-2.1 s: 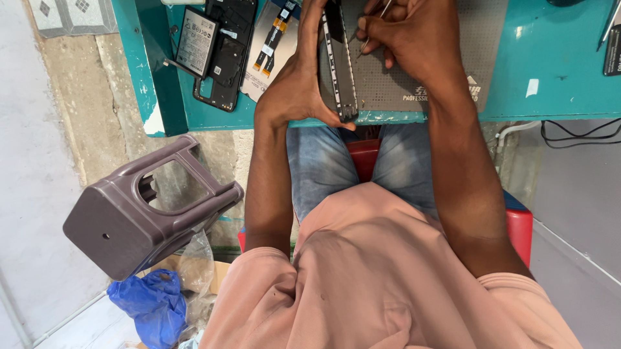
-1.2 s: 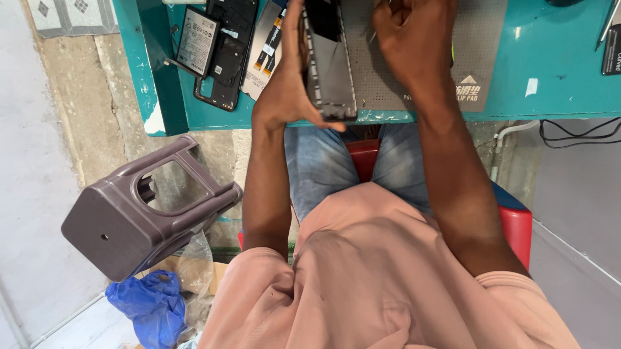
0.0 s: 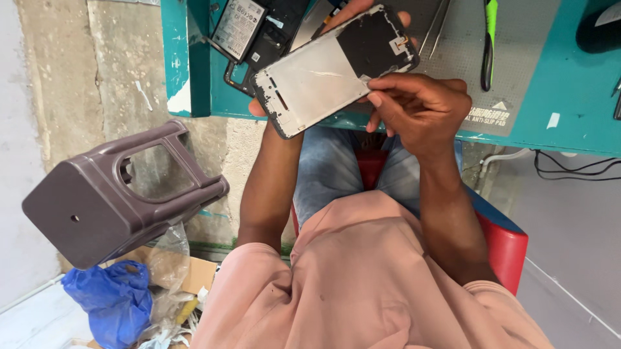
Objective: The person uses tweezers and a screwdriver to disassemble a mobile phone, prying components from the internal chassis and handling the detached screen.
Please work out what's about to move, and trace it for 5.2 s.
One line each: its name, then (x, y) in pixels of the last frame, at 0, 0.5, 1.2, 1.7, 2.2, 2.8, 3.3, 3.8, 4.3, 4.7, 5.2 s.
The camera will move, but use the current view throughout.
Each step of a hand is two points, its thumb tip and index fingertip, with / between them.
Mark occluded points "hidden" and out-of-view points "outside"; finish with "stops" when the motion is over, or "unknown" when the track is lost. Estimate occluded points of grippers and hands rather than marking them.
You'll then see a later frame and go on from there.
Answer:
right hand: (375, 90)/(375, 82) (378, 82)/(376, 76) (372, 104)/(352, 113) (372, 105)/(353, 116) (375, 103)/(360, 117) (377, 105)/(360, 114) (380, 102)/(362, 113) (379, 103)/(359, 110) (377, 102)/(363, 111) (378, 98)/(362, 106) (398, 99)/(366, 107)

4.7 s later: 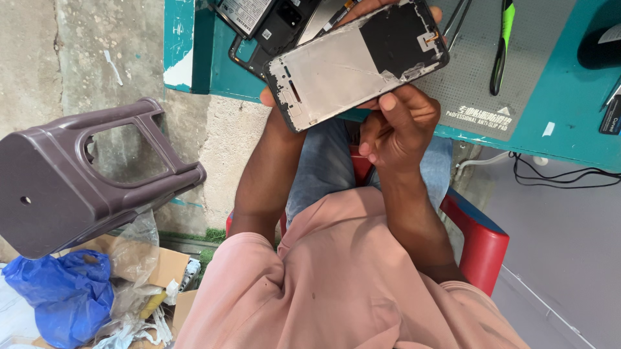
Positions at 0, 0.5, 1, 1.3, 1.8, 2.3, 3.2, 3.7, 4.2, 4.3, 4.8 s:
phone chassis with silver and black plate: (356, 64) (357, 65) (359, 65) (360, 65) (358, 71) (355, 70) (395, 58) (393, 62) stops
metal tweezers: (461, 13) (461, 13) (461, 13) (461, 13) (461, 13) (461, 13) (461, 11) (469, 74) (444, 112) (443, 119) (428, 125)
right hand: (393, 98)/(376, 104) (414, 100)/(380, 106) (411, 96)/(376, 105) (414, 98)/(379, 105) (408, 99)/(370, 110) (406, 97)/(369, 107) (454, 26)/(464, 19) (437, 71)/(448, 54) (430, 108)/(440, 90) (429, 113)/(440, 94) (412, 132)/(426, 108)

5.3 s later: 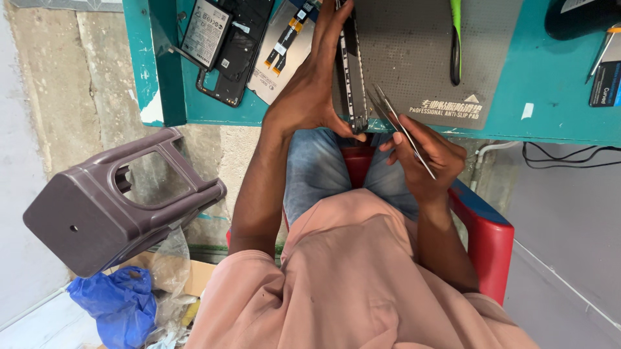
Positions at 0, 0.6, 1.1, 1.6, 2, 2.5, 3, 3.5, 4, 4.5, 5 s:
metal tweezers: (405, 133) (400, 127) (396, 119) (397, 124) (401, 123) (400, 123) (402, 122) (414, 122) (421, 119) (419, 125) (415, 127)
right hand: (396, 133)/(403, 114) (389, 129)/(395, 109) (384, 123)/(389, 102) (383, 128)/(390, 107) (384, 126)/(391, 106) (385, 126)/(391, 106) (387, 124)/(392, 105) (397, 123)/(403, 100) (403, 121)/(408, 99) (402, 126)/(404, 106) (394, 131)/(399, 112)

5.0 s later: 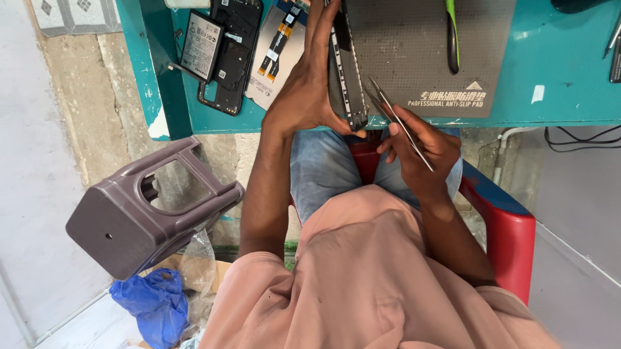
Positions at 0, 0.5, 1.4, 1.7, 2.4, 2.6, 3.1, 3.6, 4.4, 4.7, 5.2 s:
metal tweezers: (401, 124) (400, 125) (398, 124) (399, 125) (398, 126) (400, 130) (402, 139) (407, 138) (404, 134) (404, 136) (409, 136)
right hand: (392, 126)/(396, 106) (391, 127)/(396, 108) (391, 127)/(394, 107) (391, 127)/(393, 107) (388, 126)/(390, 107) (389, 130)/(390, 110) (396, 139)/(394, 120) (398, 139)/(399, 120) (395, 136)/(397, 118) (394, 137)/(395, 118) (402, 135)/(400, 119)

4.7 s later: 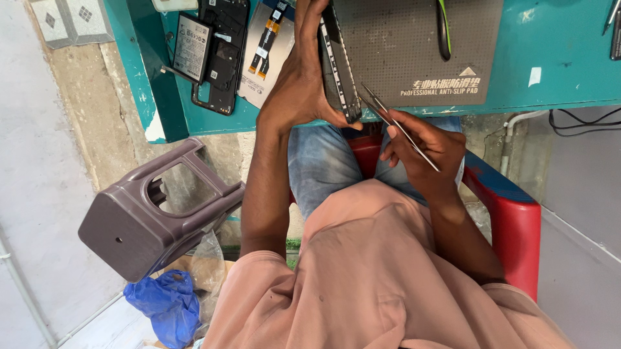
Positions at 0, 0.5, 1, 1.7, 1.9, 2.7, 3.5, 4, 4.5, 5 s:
phone chassis with silver and black plate: (338, 57) (340, 57) (339, 57) (338, 58) (338, 58) (337, 58) (336, 58) (336, 55) (309, 41) (308, 41)
metal tweezers: (400, 128) (405, 128) (406, 126) (405, 126) (404, 126) (408, 133) (411, 140) (420, 155) (405, 127) (397, 143)
left hand: (358, 132)/(317, 1) (359, 131)/(316, 4) (359, 132)/(314, 6) (359, 132)/(314, 5) (359, 131)/(315, 7) (357, 133)/(314, 5) (354, 134)/(314, 7) (355, 129)/(312, 5) (340, 114)/outside (339, 116)/(262, 1)
right hand: (391, 130)/(391, 111) (398, 128)/(395, 111) (398, 126)/(399, 110) (398, 127)/(397, 110) (398, 127)/(397, 110) (398, 130)/(394, 116) (402, 138)/(398, 124) (410, 150)/(409, 133) (397, 130)/(401, 109) (391, 141)/(393, 123)

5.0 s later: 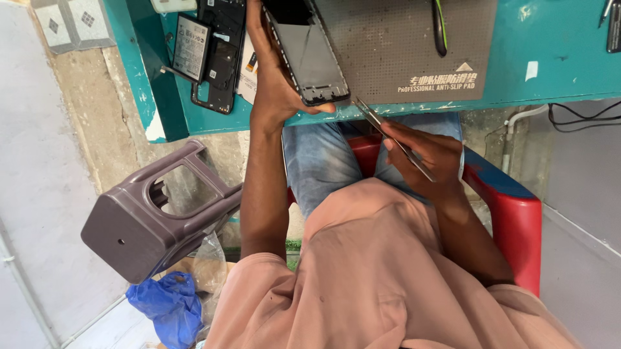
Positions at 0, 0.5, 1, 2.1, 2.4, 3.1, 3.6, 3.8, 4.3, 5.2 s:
phone chassis with silver and black plate: (304, 40) (311, 44) (324, 44) (324, 52) (321, 58) (323, 61) (323, 64) (322, 62) (325, 53) (325, 53)
metal tweezers: (395, 141) (404, 149) (414, 119) (407, 133) (410, 135) (407, 137) (404, 136) (403, 135) (403, 132) (409, 138)
left hand: (337, 115)/(257, 0) (340, 117)/outside (355, 114)/outside (353, 116)/(290, 3) (350, 121)/(297, 22) (356, 120)/(305, 51) (357, 119)/(306, 56) (360, 119)/(305, 52) (357, 115)/(297, 20) (356, 113)/(296, 14)
right hand: (389, 139)/(390, 120) (393, 148)/(391, 130) (402, 123)/(410, 100) (395, 134)/(401, 115) (399, 134)/(404, 115) (396, 135)/(400, 117) (392, 131)/(396, 113) (390, 131)/(395, 114) (392, 130)/(396, 115) (399, 134)/(405, 120)

